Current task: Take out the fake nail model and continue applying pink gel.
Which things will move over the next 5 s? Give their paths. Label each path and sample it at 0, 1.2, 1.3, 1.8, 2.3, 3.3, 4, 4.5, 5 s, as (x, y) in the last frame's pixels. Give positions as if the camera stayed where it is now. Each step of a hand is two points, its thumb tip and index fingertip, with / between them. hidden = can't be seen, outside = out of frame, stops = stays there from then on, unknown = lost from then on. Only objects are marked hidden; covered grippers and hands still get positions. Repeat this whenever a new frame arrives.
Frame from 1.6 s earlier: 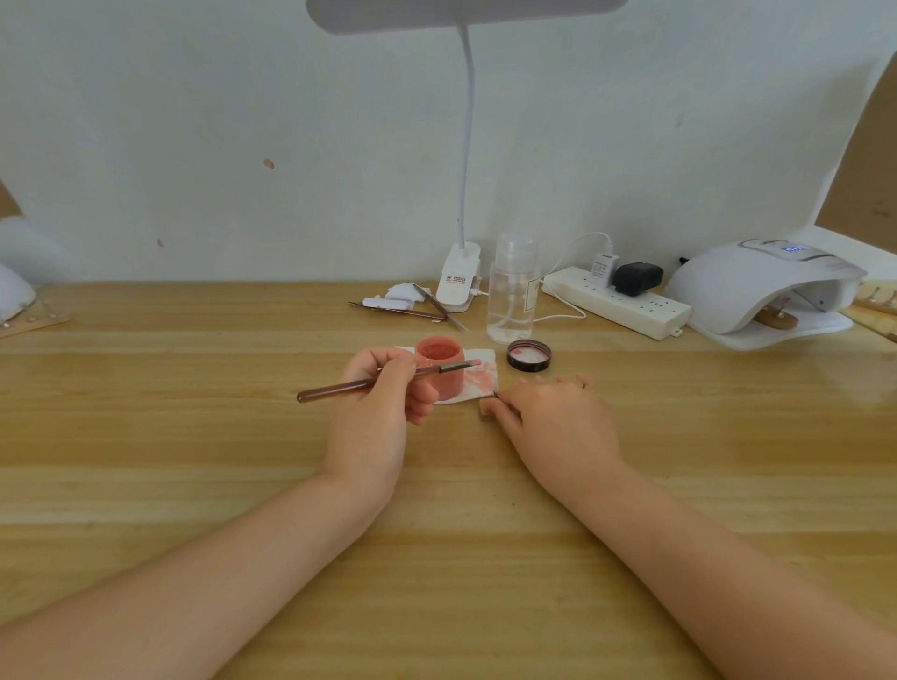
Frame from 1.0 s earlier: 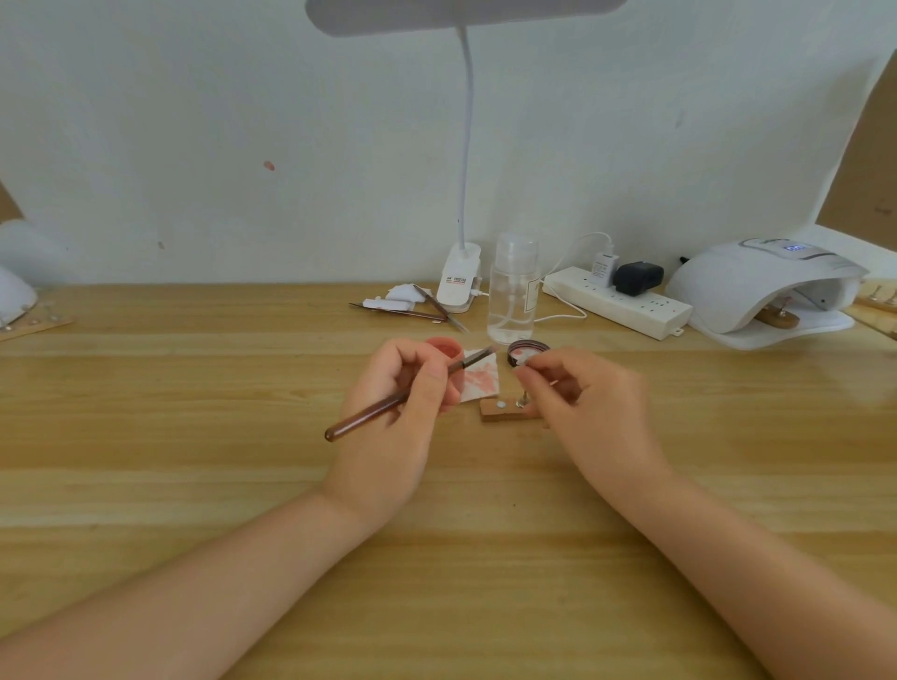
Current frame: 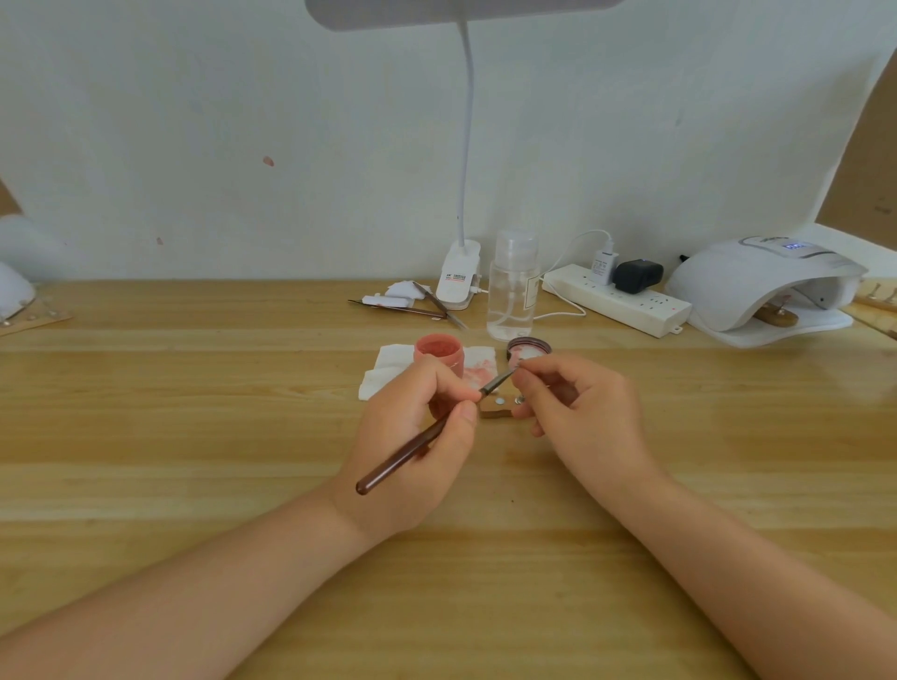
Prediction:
brown-handled nail brush: (437, 428) (431, 413) (439, 416) (437, 415) (439, 415) (434, 414) (431, 409) (438, 411) (363, 309)
left hand: (470, 399)/(479, 395) (469, 385)/(482, 379) (477, 389)/(482, 365) (473, 388)/(484, 378) (479, 390)/(490, 382) (471, 386)/(485, 387) (467, 380)/(484, 373) (479, 383)/(492, 381) (392, 298)/(396, 310)

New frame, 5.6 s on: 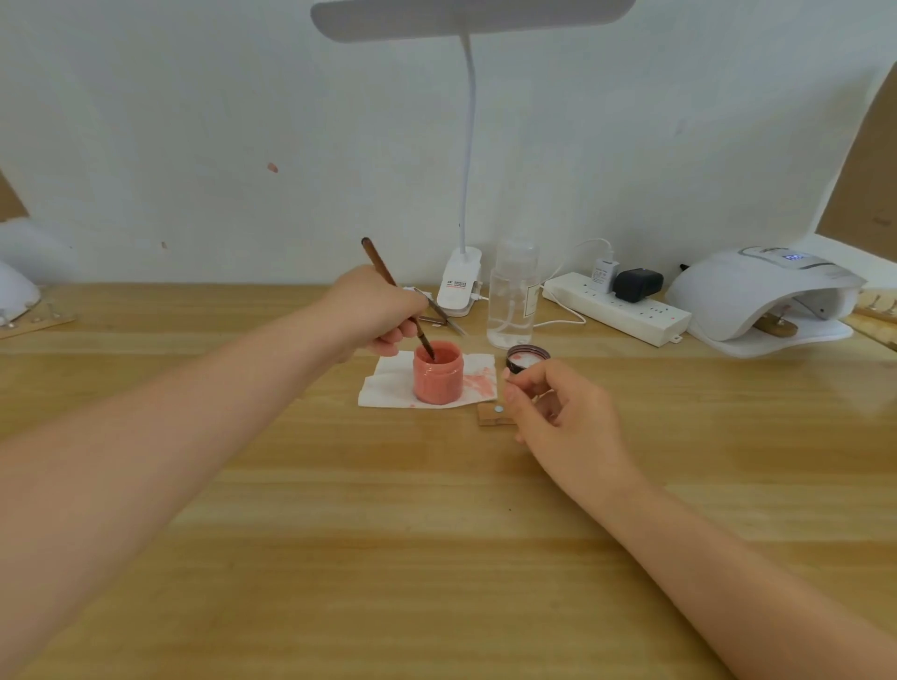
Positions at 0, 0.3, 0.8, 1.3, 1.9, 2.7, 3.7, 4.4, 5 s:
brown-handled nail brush: (399, 297) (417, 306) (370, 303) (350, 322) (344, 324) (322, 335) (433, 410) (425, 424) (421, 423)
left hand: (415, 303)/(415, 313) (427, 324)/(432, 331) (383, 309)/(384, 312) (364, 326)/(364, 331) (360, 328)/(358, 333) (341, 334)/(338, 336) (469, 385)/(478, 381) (465, 397)/(471, 402) (457, 396)/(471, 397)

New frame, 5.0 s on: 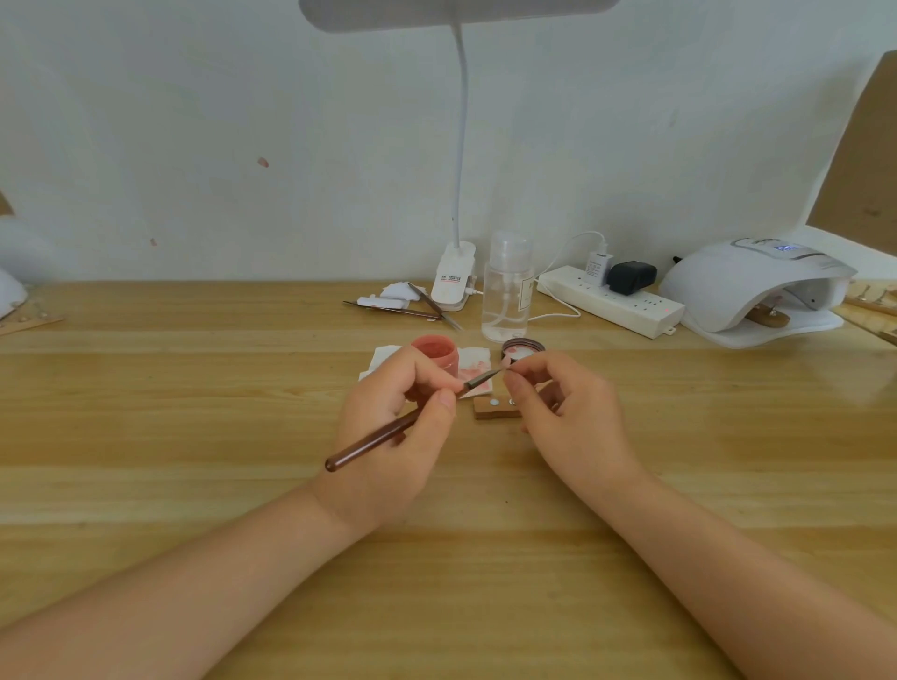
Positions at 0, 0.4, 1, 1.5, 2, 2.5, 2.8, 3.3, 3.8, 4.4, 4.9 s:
brown-handled nail brush: (416, 415) (420, 413) (419, 402) (423, 400) (415, 402) (420, 404) (417, 398) (428, 402) (429, 406) (420, 406) (412, 393)
left hand: (452, 388)/(467, 388) (459, 392)/(472, 387) (458, 379)/(476, 371) (463, 382)/(479, 373) (453, 378)/(467, 383) (460, 376)/(471, 396) (458, 369)/(470, 382) (467, 381)/(483, 375) (468, 387)/(486, 379) (460, 385)/(478, 377) (449, 362)/(455, 378)
right hand: (504, 375)/(503, 377) (505, 372)/(502, 368) (504, 370)/(503, 368) (505, 369)/(505, 364) (506, 369)/(505, 366) (506, 368)/(506, 364) (509, 369)/(506, 365) (506, 370)/(506, 364) (507, 371)/(508, 366) (506, 371)/(504, 367) (510, 369)/(509, 359)

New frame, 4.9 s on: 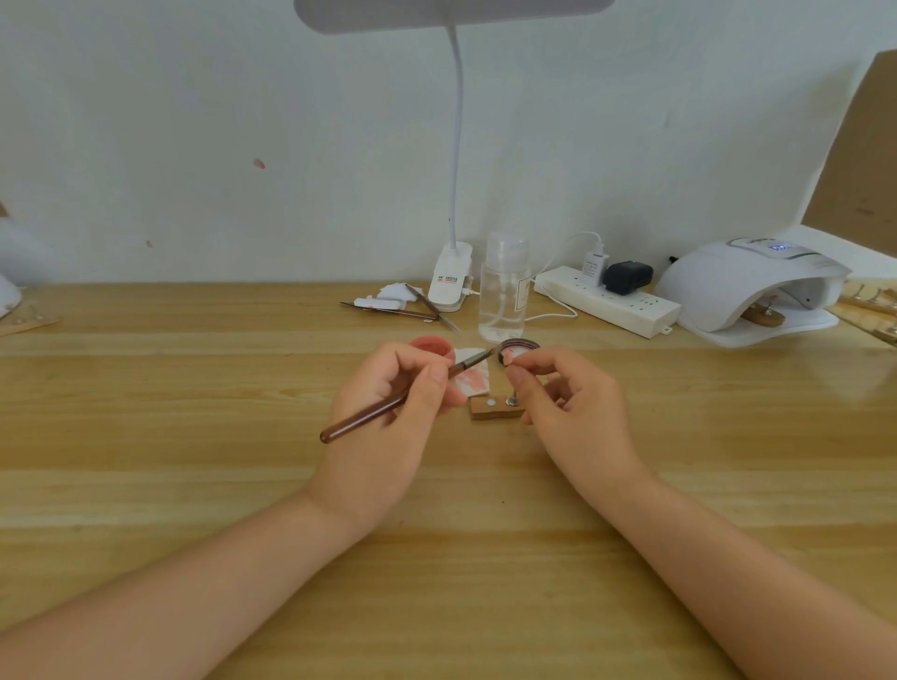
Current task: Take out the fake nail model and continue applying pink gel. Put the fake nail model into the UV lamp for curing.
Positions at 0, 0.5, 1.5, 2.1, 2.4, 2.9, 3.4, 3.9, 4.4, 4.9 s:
brown-handled nail brush: (408, 394) (399, 395) (419, 419) (392, 396) (382, 387) (388, 389) (385, 389) (388, 389) (415, 354) (612, 314)
single fake nail on metal peg: (509, 362) (508, 363) (512, 362) (519, 356) (483, 371) (486, 393) (485, 397) (485, 397) (545, 309) (760, 274)
wooden holder with pink fake nails: (524, 407) (524, 407) (524, 407) (524, 407) (524, 407) (524, 407) (524, 407) (526, 409) (591, 335) (796, 310)
left hand: (445, 363)/(451, 379) (429, 363)/(440, 385) (455, 395)/(468, 390) (422, 369)/(436, 383) (403, 358)/(417, 366) (410, 363)/(424, 369) (408, 362)/(422, 368) (412, 363)/(426, 368) (440, 327)/(455, 331) (627, 298)/(637, 300)
right hand: (507, 369)/(506, 359) (506, 369)/(504, 359) (508, 366)/(507, 360) (513, 362)/(511, 355) (482, 377)/(473, 382) (485, 381)/(491, 410) (579, 349)/(609, 351) (575, 418)/(568, 399) (641, 354)/(649, 346) (825, 328)/(845, 330)

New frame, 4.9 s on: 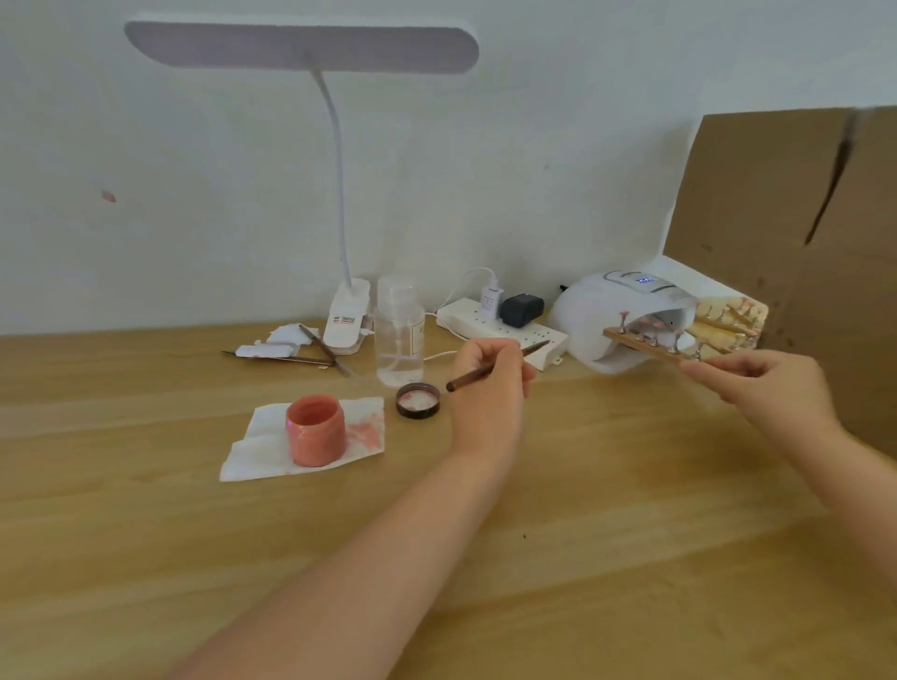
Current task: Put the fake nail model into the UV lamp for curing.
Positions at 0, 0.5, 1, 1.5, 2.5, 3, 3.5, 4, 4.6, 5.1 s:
brown-handled nail brush: (498, 365) (514, 393) (518, 395) (501, 390) (506, 390) (534, 364) (345, 353) (85, 415) (113, 434) (90, 452)
wooden holder with pink fake nails: (656, 349) (705, 346) (673, 342) (657, 337) stops
left hand: (511, 348)/(519, 350) (529, 374)/(541, 376) (534, 374)/(545, 375) (514, 364)/(523, 366) (517, 366)/(525, 368) (560, 352)/(555, 358) (300, 392)/(297, 368) outside outside outside
right hand: (680, 363)/(695, 362) (718, 353)/(737, 361) (672, 349)/(683, 361) (679, 322)/(680, 339) (656, 289)/(652, 260) (570, 362)/(524, 322) (387, 368)/(352, 310) (86, 479)/(94, 368) (109, 478)/(110, 385) (116, 486)/(77, 409)

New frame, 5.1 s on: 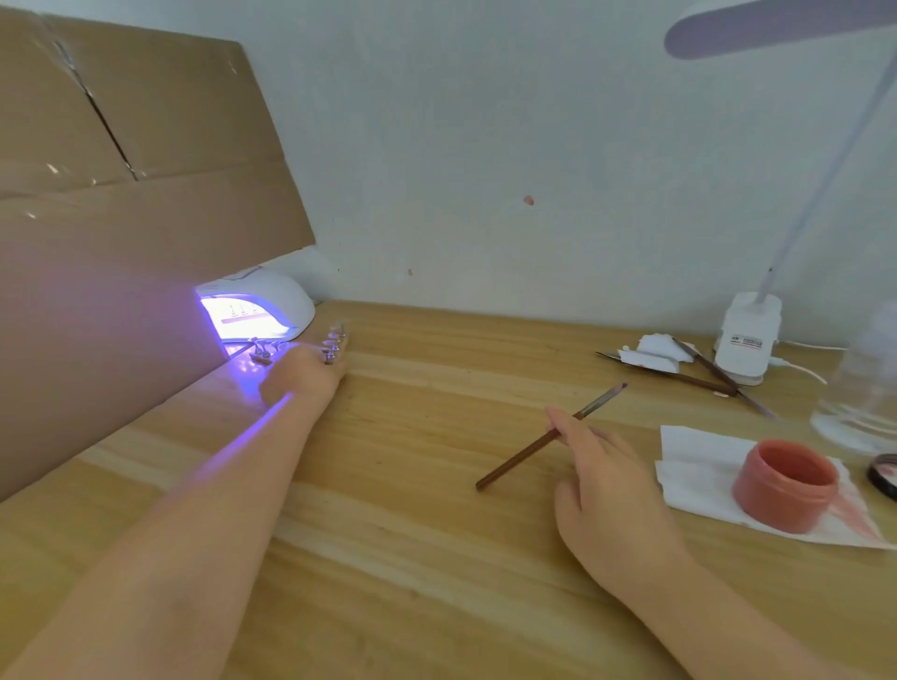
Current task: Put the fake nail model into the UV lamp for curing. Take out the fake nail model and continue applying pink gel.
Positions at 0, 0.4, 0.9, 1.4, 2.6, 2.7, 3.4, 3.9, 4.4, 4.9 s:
brown-handled nail brush: (552, 435) (552, 456) outside outside outside outside (785, 366) (783, 393) (768, 391) (665, 384)
wooden holder with pale fake nails: (334, 348) (348, 336) (688, 374) outside outside outside outside (869, 592) stops
left hand: (336, 354)/(326, 377) (347, 341)/(349, 361) (636, 374)/(642, 397) (845, 560)/(855, 559) outside outside (827, 355)/(825, 390) (813, 394)/(816, 430) (798, 389)/(789, 425) (686, 359)/(697, 394)
right hand: (570, 472)/(545, 392) (582, 474)/(540, 418) outside/(879, 457) outside outside outside outside outside outside outside

